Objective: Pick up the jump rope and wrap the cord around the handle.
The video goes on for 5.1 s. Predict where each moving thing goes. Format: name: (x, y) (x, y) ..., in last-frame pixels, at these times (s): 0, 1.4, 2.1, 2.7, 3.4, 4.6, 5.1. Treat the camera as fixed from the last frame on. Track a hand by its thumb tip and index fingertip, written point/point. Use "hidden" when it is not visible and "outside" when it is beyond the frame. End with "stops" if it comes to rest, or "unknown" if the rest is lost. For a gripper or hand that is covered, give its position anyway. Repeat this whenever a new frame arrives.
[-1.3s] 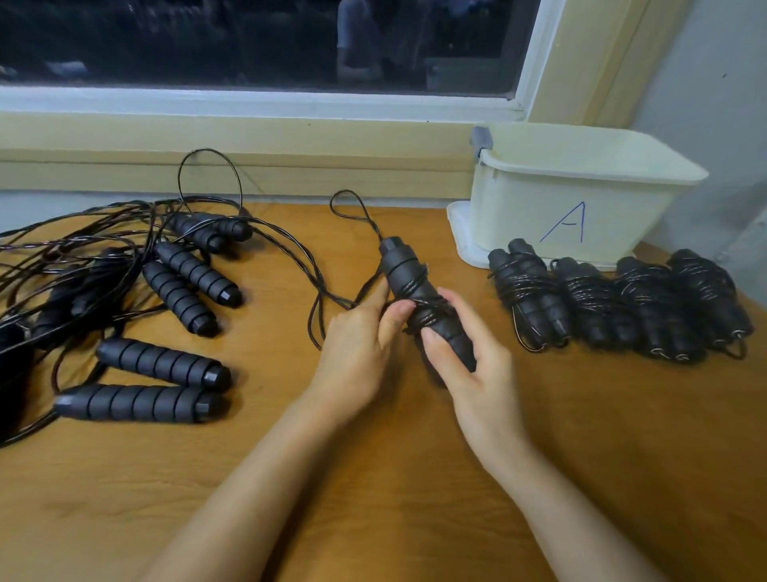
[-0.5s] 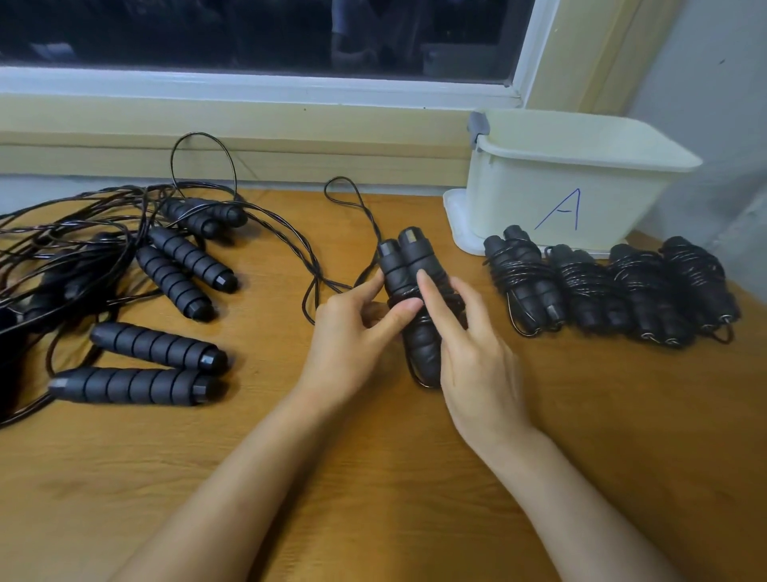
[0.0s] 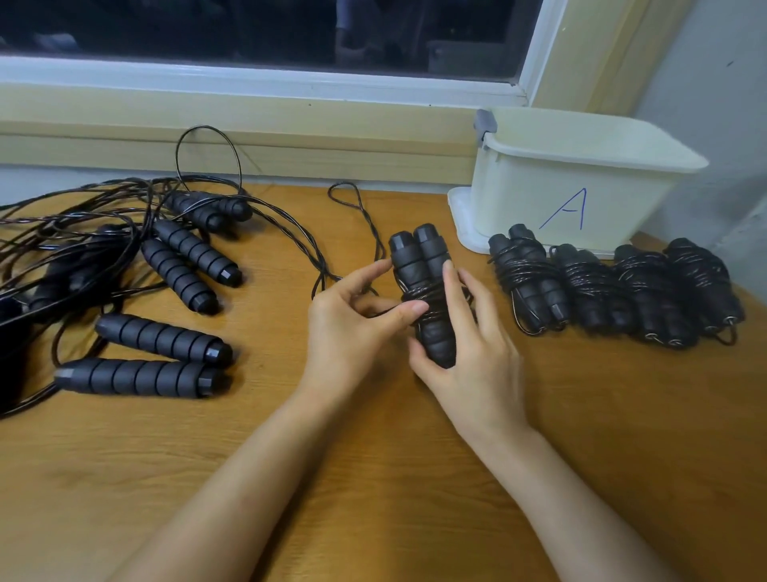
black jump rope with foam handles: (428, 295) (441, 295) (420, 303) (422, 303) (468, 309) (452, 335) (461, 264)
left hand: (425, 304)/(392, 252) (430, 308)/(424, 252) (417, 308)/(396, 248) (411, 303)/(396, 257) (444, 333)/(420, 281) (437, 350)/(418, 284) (414, 279)/(418, 252)
right hand: (408, 335)/(444, 261) (421, 322)/(454, 258) (421, 325)/(447, 259) (435, 318)/(451, 257) (445, 349)/(502, 256) (432, 381)/(484, 284) (434, 303)/(483, 224)

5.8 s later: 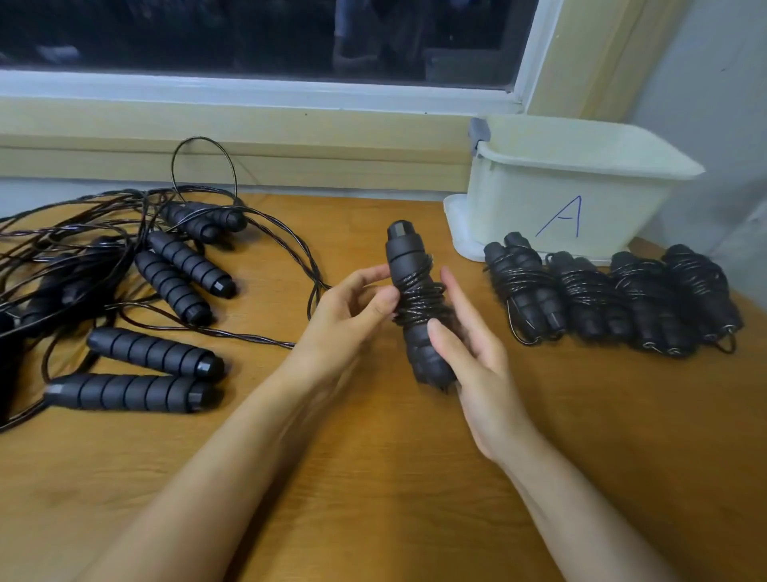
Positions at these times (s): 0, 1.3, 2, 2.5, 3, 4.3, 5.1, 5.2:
black jump rope with foam handles: (419, 304) (423, 309) (438, 304) (428, 311) (420, 310) (415, 311) (427, 308) (429, 307)
left hand: (395, 296)/(398, 273) (409, 302)/(391, 267) (431, 321)/(413, 276) (418, 310)/(391, 239) (413, 308)/(390, 242) (411, 300)/(377, 251) (418, 309)/(393, 245) (415, 309)/(396, 244)
right hand: (424, 327)/(439, 270) (440, 317)/(459, 265) (418, 338)/(464, 271) (410, 338)/(451, 279) (420, 333)/(445, 276) (389, 351)/(444, 270) (396, 346)/(450, 269) (401, 347)/(454, 266)

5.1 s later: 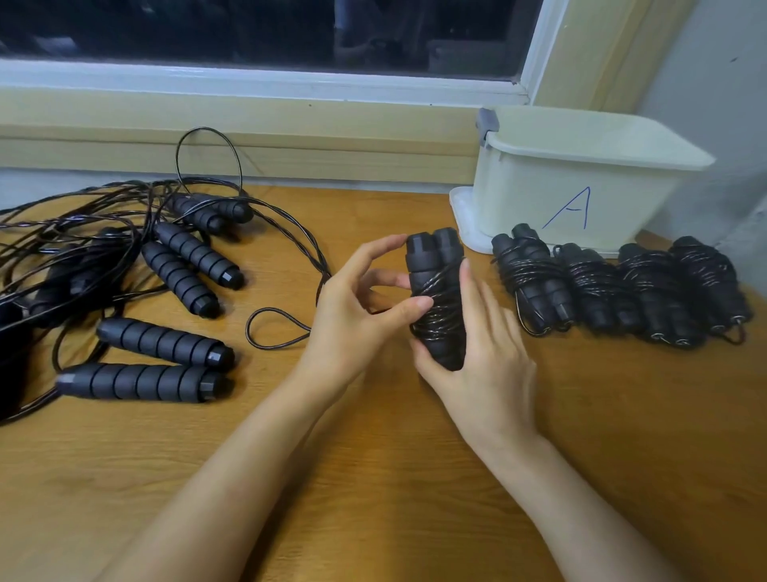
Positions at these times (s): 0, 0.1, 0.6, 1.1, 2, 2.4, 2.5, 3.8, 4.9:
left hand: (431, 298)/(405, 235) (427, 298)/(408, 233) (425, 294)/(417, 233) (422, 301)/(410, 232) (421, 297)/(404, 237) (415, 295)/(399, 242) (413, 292)/(399, 240) (429, 300)/(416, 246) (431, 287)/(410, 239)
right hand: (407, 336)/(462, 259) (412, 337)/(466, 255) (430, 327)/(471, 251) (426, 332)/(462, 256) (423, 329)/(458, 258) (435, 320)/(463, 258) (438, 319)/(463, 257) (422, 339)/(456, 263) (418, 331)/(440, 265)

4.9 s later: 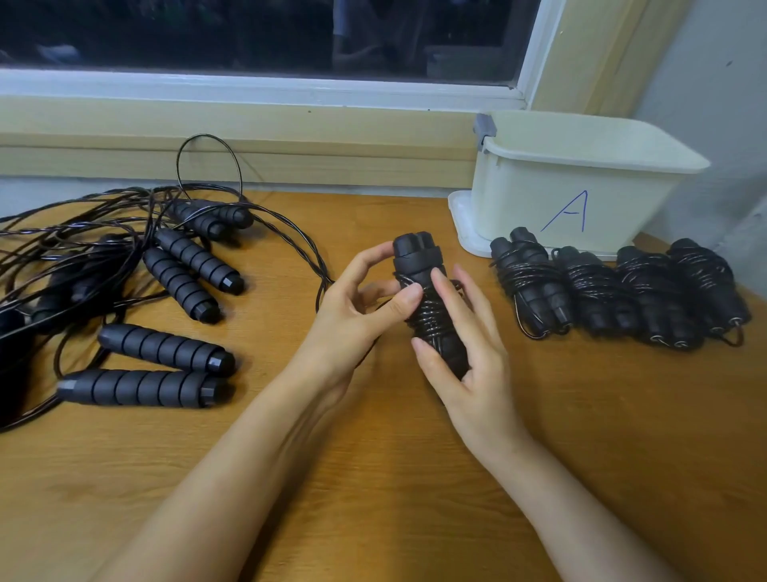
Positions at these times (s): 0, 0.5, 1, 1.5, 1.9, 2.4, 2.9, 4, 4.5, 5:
black jump rope with foam handles: (429, 305) (434, 304) (431, 307) (420, 317) (457, 301) (430, 310) (417, 309) (403, 323) (414, 312) (440, 305)
left hand: (429, 291)/(409, 244) (435, 298)/(419, 252) (422, 303)/(410, 257) (424, 301)/(403, 266) (426, 298)/(401, 250) (397, 281)/(404, 256) (411, 287)/(392, 262) (373, 256)/(384, 287) (382, 264)/(397, 273) (395, 263)/(401, 316)
right hand: (417, 335)/(438, 269) (418, 334)/(444, 270) (421, 331)/(439, 278) (404, 342)/(433, 271) (439, 323)/(469, 263) (437, 325)/(449, 265) (412, 333)/(429, 262) (399, 352)/(416, 283) (402, 340)/(441, 267) (418, 333)/(458, 259)

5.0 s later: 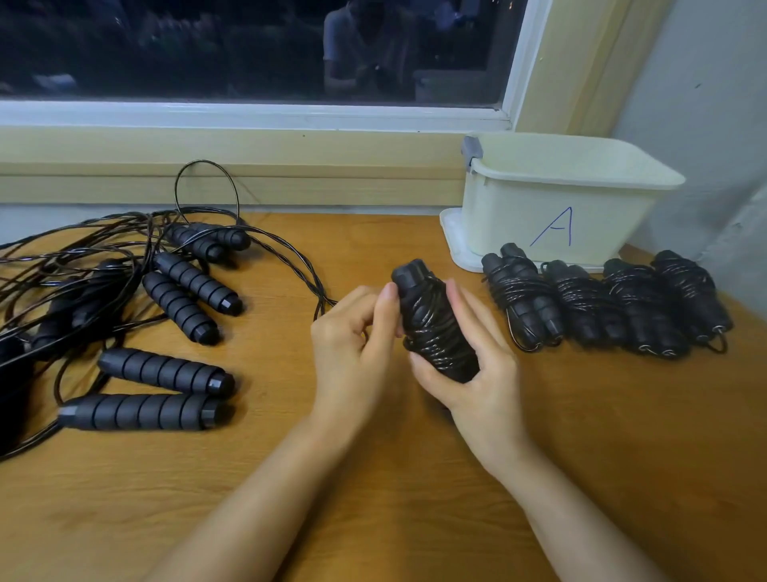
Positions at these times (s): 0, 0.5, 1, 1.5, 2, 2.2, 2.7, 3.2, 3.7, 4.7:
black jump rope with foam handles: (433, 324) (412, 333) (431, 330) (462, 282) (483, 281) (487, 281) (487, 281) (488, 282) (497, 302) (497, 302)
black jump rope with foam handles: (155, 392) (155, 392) (155, 392) (155, 392) (155, 392) (155, 392) (155, 392) (155, 392) (155, 392) (292, 397)
left hand: (389, 284)/(397, 334) (379, 275)/(381, 272) (385, 310)/(373, 260) (397, 334)/(379, 296) (394, 337)/(381, 302) (394, 337)/(382, 304) (399, 337)/(383, 304) (397, 338)/(385, 305) (318, 331)/(319, 289) (316, 361)/(279, 309)
right hand: (413, 350)/(449, 277) (405, 361)/(423, 295) (403, 366)/(449, 283) (421, 298)/(452, 248) (463, 306)/(475, 261) (467, 307)/(481, 260) (466, 307)/(481, 260) (461, 307)/(487, 260) (360, 307)/(362, 270) (265, 468)/(284, 382)

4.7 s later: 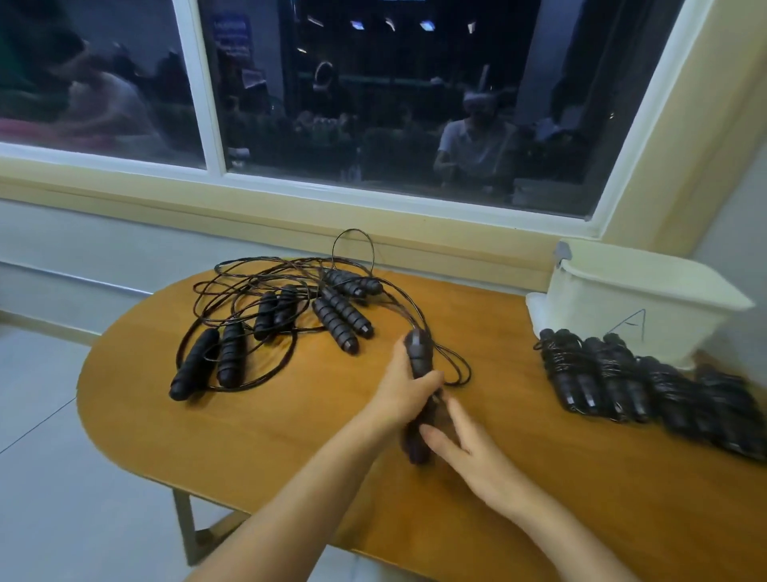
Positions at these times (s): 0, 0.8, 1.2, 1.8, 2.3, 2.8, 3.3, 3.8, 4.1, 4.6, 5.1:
black jump rope with foam handles: (419, 396) (432, 432) (438, 436) (425, 422) (412, 384) (433, 392) (434, 394) (434, 394) (431, 393) (432, 394) (476, 435)
left hand: (444, 373)/(420, 337) (462, 462)/(461, 395) (457, 464)/(457, 392) (407, 439)/(419, 391) (398, 401)/(405, 376) (422, 411)/(421, 382) (449, 425)/(420, 386) (414, 410)/(421, 383) (415, 413)/(417, 368) (411, 414)/(418, 373) (446, 438)/(465, 386)
right hand: (421, 419)/(422, 381) (526, 434)/(540, 447) (488, 457)/(482, 425) (473, 431)/(478, 431) (498, 420)/(497, 404) (467, 446)/(472, 458) (394, 482)/(416, 485) (443, 465)/(449, 462) (490, 455)/(482, 453) (497, 449)/(488, 450) (486, 357)/(498, 383)

